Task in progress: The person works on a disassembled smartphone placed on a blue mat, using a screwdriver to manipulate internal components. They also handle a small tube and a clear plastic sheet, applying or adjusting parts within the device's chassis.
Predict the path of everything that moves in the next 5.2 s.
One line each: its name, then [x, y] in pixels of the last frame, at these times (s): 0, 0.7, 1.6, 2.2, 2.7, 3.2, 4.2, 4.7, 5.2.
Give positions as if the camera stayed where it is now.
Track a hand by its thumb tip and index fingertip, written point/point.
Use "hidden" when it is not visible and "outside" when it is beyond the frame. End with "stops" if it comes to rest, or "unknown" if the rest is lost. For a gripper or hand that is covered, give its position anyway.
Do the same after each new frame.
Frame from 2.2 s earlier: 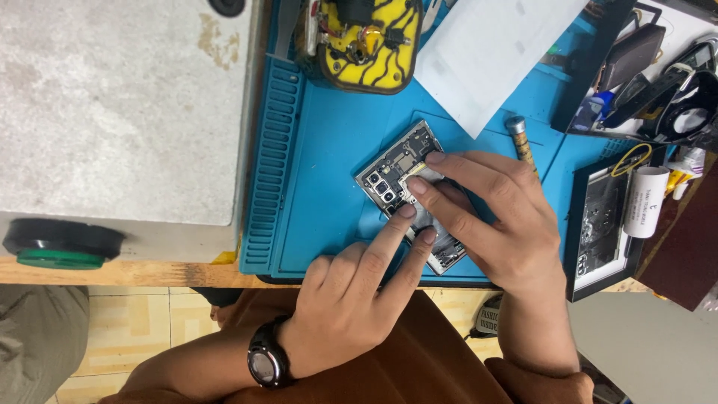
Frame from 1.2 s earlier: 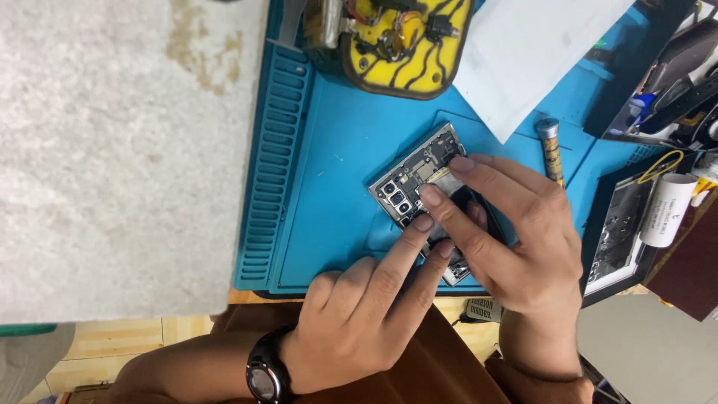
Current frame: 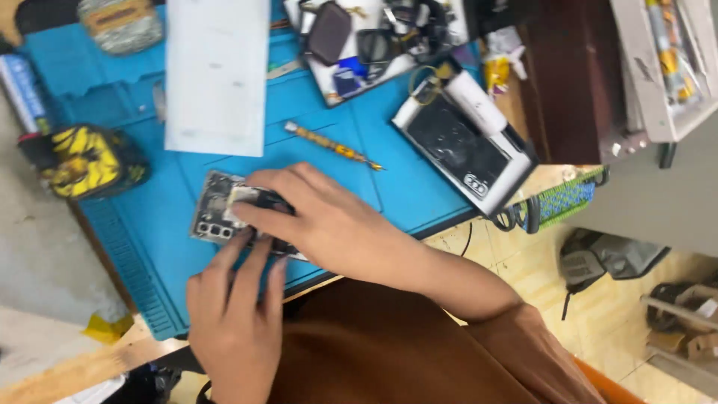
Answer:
yellow patterned screwdriver with silver cap: [333, 146] [320, 146] [506, 106] [401, 224] [405, 230] [420, 279] [409, 304] [295, 165] [262, 143]
left hand: [281, 262]/[267, 238] outside [396, 357]/[420, 341] [356, 319]/[328, 307] [322, 324]/[309, 320] [291, 324]/[294, 305] [309, 314]/[301, 293] [246, 255]/[227, 231] [260, 231]/[226, 204]
right hand: [280, 210]/[240, 208] [360, 158]/[351, 137] [487, 130]/[532, 107] [380, 276]/[437, 174] [365, 281]/[456, 189] [352, 299]/[345, 283] [343, 310]/[336, 289] [252, 188]/[204, 189] [225, 164]/[163, 134]

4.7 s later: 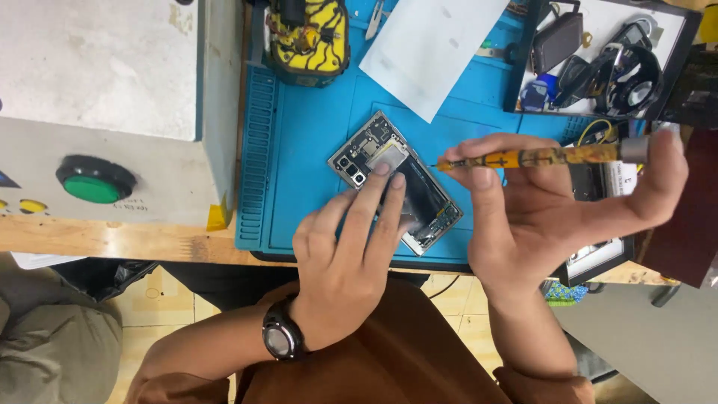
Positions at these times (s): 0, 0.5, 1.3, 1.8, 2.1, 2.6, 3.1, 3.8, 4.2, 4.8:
yellow patterned screwdriver with silver cap: [538, 157] [475, 92] [440, 116] [457, 124] [451, 114] [468, 129] [472, 168] [477, 137] [490, 110] [497, 115]
left hand: [408, 213]/[401, 180] [418, 196]/[394, 150] [413, 188]/[391, 153] [414, 187]/[393, 155] [411, 182]/[391, 154] [401, 178]/[395, 144] [393, 195]/[390, 150] [399, 176]/[400, 150] [408, 167]/[402, 148] [401, 146]/[405, 140]
right hand: [483, 155]/[637, 152] [440, 114]/[524, 60] [437, 148]/[466, 89] [454, 142]/[490, 101] [440, 141]/[465, 92] [449, 133]/[487, 107] [463, 178]/[475, 164] [439, 134]/[477, 110] [441, 113]/[462, 101] [460, 114]/[490, 108]

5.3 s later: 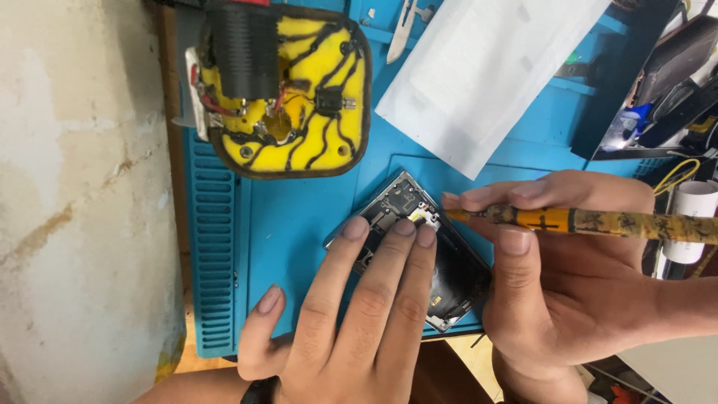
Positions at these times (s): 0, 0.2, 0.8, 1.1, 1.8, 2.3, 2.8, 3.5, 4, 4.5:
yellow patterned screwdriver with silver cap: [589, 222] [589, 225] [580, 237] [580, 237] [552, 273] [543, 284] [539, 272] [538, 260] [551, 261] [534, 271]
left hand: [414, 277]/[427, 229] [414, 276]/[426, 224] [423, 275]/[421, 227] [419, 273]/[422, 229] [432, 284]/[418, 221] [476, 320]/[422, 231] [443, 302]/[436, 262] [449, 327]/[454, 275] [439, 324]/[443, 276] [493, 361]/[451, 258]
right hand: [520, 209]/[605, 210] [504, 202]/[530, 193] [488, 211]/[524, 202] [486, 210]/[525, 201] [488, 265]/[680, 346] unknown

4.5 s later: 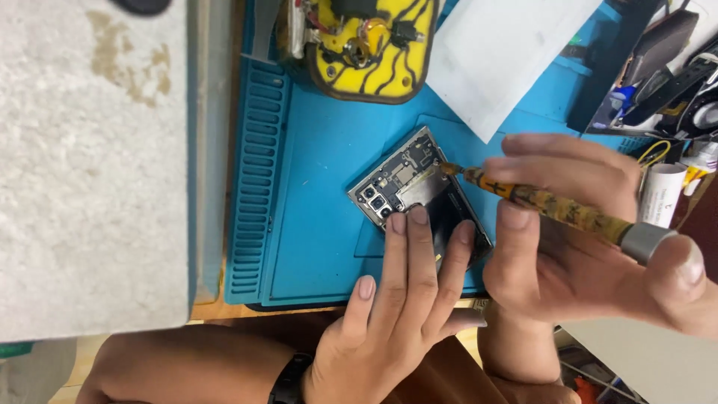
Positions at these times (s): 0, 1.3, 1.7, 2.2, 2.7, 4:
yellow patterned screwdriver with silver cap: [552, 205] outside outside [699, 374] [579, 356] [555, 360]
left hand: [495, 312]/[464, 221] [508, 347]/[465, 261] [560, 345]/[523, 277] outside outside [409, 319]/[410, 291]
right hand: [522, 206]/[682, 253] outside outside [696, 393]/outside [561, 389]/[678, 334] [495, 294]/outside

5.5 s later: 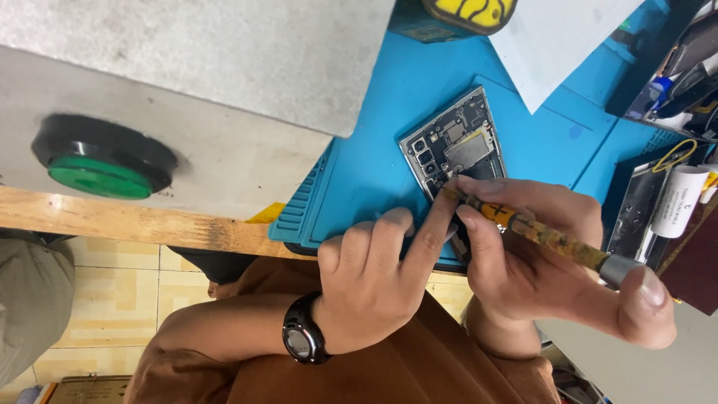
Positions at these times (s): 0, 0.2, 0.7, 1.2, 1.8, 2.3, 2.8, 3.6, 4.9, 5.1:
yellow patterned screwdriver with silver cap: [538, 232] [534, 235] [514, 247] [505, 245] [513, 242] [521, 241] [576, 265] outside [691, 346] [670, 347]
left hand: [435, 224]/[448, 189] [434, 228]/[448, 191] [426, 227]/[445, 192] [424, 229]/[444, 191] [427, 226]/[447, 193] [426, 226]/[450, 194] [465, 237]/[470, 205] [484, 260]/[509, 232] [642, 395]/[662, 401] [566, 350]/[573, 352]
right hand: [474, 198]/[572, 193] [471, 216]/[614, 279] [487, 238]/[598, 300] [491, 246]/[572, 309] [501, 245]/[589, 309] [500, 237]/[597, 302] [528, 241]/[672, 334] outside [684, 381]/outside [652, 367]/outside

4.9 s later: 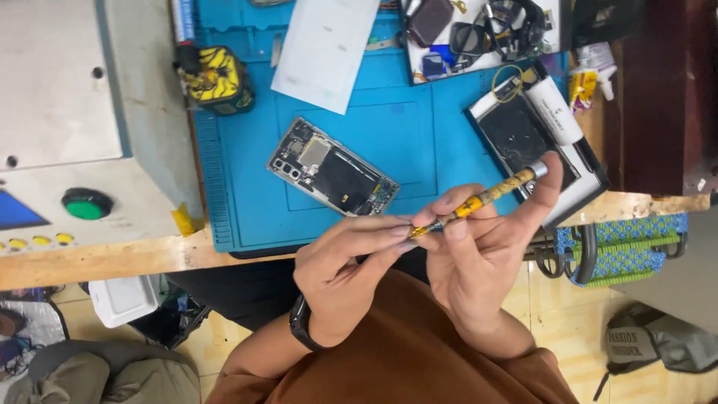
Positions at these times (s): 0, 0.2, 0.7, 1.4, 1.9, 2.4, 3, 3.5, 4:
yellow patterned screwdriver with silver cap: [479, 201] [473, 210] [513, 187] [428, 170] [271, 150] [261, 153] [250, 163] [283, 164] [265, 173]
left hand: [409, 241]/[402, 234] [402, 246]/[397, 243] [381, 234]/[376, 234] [363, 222]/[349, 204] [311, 202]/[299, 185] [295, 200]/[292, 183] [288, 198]/[290, 182] [282, 203]/[290, 185] [281, 203]/[287, 187]
right hand: [454, 223]/[546, 162] [455, 229]/[531, 174] [492, 208]/[554, 167] [398, 196]/[466, 131] [284, 166]/[247, 138] [275, 165]/[241, 144] [273, 178]/[236, 156] [295, 172]/[286, 163] [293, 178]/[235, 168]

